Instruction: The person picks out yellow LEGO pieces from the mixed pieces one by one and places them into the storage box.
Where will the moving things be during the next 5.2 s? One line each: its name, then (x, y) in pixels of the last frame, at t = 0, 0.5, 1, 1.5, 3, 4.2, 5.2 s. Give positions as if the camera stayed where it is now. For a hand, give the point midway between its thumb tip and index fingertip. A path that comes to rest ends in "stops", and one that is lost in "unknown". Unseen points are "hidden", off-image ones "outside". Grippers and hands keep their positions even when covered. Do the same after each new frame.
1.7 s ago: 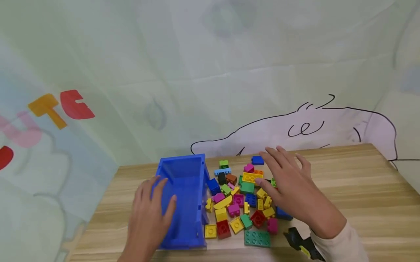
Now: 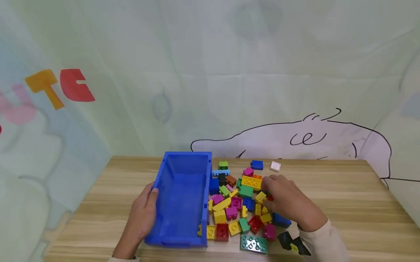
narrow yellow LEGO brick: (265, 209) (264, 207) (262, 201) (261, 193) (187, 223) (170, 221) (170, 221)
right hand: (253, 198) (255, 208) (251, 204) (254, 194) (183, 220) (252, 181) (245, 199)

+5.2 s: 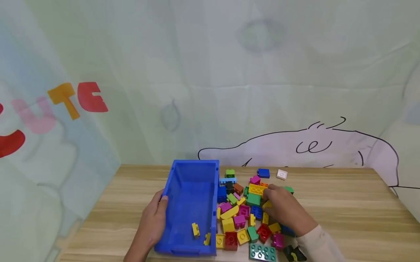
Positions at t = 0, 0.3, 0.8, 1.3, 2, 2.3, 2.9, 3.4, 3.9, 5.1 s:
square yellow LEGO brick: (267, 205) (266, 206) (247, 201) (206, 219) (200, 226) (200, 228) (202, 229) (196, 217) stops
right hand: (253, 206) (253, 207) (237, 202) (199, 218) (187, 227) (188, 228) (189, 228) (237, 193) (251, 206) (252, 220)

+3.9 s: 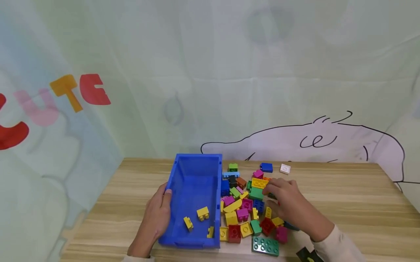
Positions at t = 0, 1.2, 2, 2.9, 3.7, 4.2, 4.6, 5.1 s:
narrow yellow LEGO brick: (268, 213) (268, 212) (206, 223) (206, 218) (210, 209) stops
right hand: (254, 201) (255, 214) (201, 225) (205, 222) (258, 199) (246, 210) (242, 217) (240, 217)

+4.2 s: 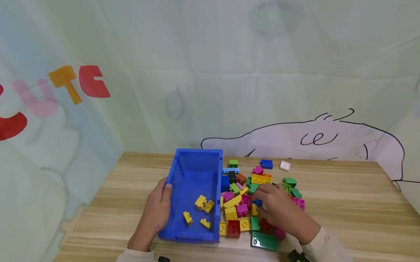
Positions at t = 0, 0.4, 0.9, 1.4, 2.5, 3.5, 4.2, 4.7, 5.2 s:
flat square yellow LEGO piece: (254, 210) (254, 211) (254, 212) (249, 205) (209, 206) (196, 221) stops
square yellow LEGO brick: (245, 224) (245, 224) (245, 224) (245, 224) (245, 224) (245, 224) (245, 224) (243, 227) (234, 222)
right hand: (245, 206) (241, 213) (240, 213) (239, 205) (204, 209) (214, 201) (231, 220) (231, 223) (232, 224)

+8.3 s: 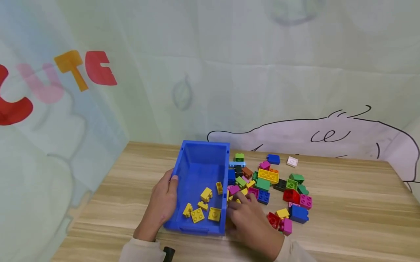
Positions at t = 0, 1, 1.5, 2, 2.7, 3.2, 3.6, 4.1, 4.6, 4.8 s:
square yellow LEGO brick: hidden (235, 214) (235, 185) (213, 194) (206, 210) (202, 208) stops
right hand: (217, 221) (224, 215) (225, 190) (203, 197) (196, 213) (218, 190) (231, 187) (226, 205) (226, 212) (225, 213)

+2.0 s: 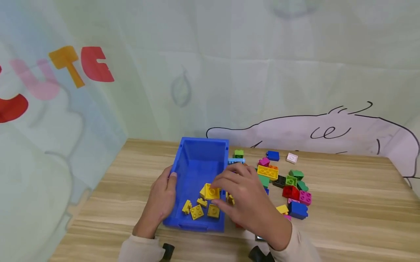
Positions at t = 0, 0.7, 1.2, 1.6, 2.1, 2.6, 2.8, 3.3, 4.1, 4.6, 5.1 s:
square yellow LEGO brick: (212, 191) (205, 207) (201, 206) stops
tall yellow LEGO brick: (237, 205) (237, 205) (237, 205) (237, 205) (237, 205) (237, 210) (236, 211) (238, 205) (213, 200) (213, 201) (201, 210)
right hand: (202, 195) (195, 211) (216, 188) (231, 184) (225, 202) (225, 209) (225, 210) (225, 204) (202, 199) (202, 201) (212, 193)

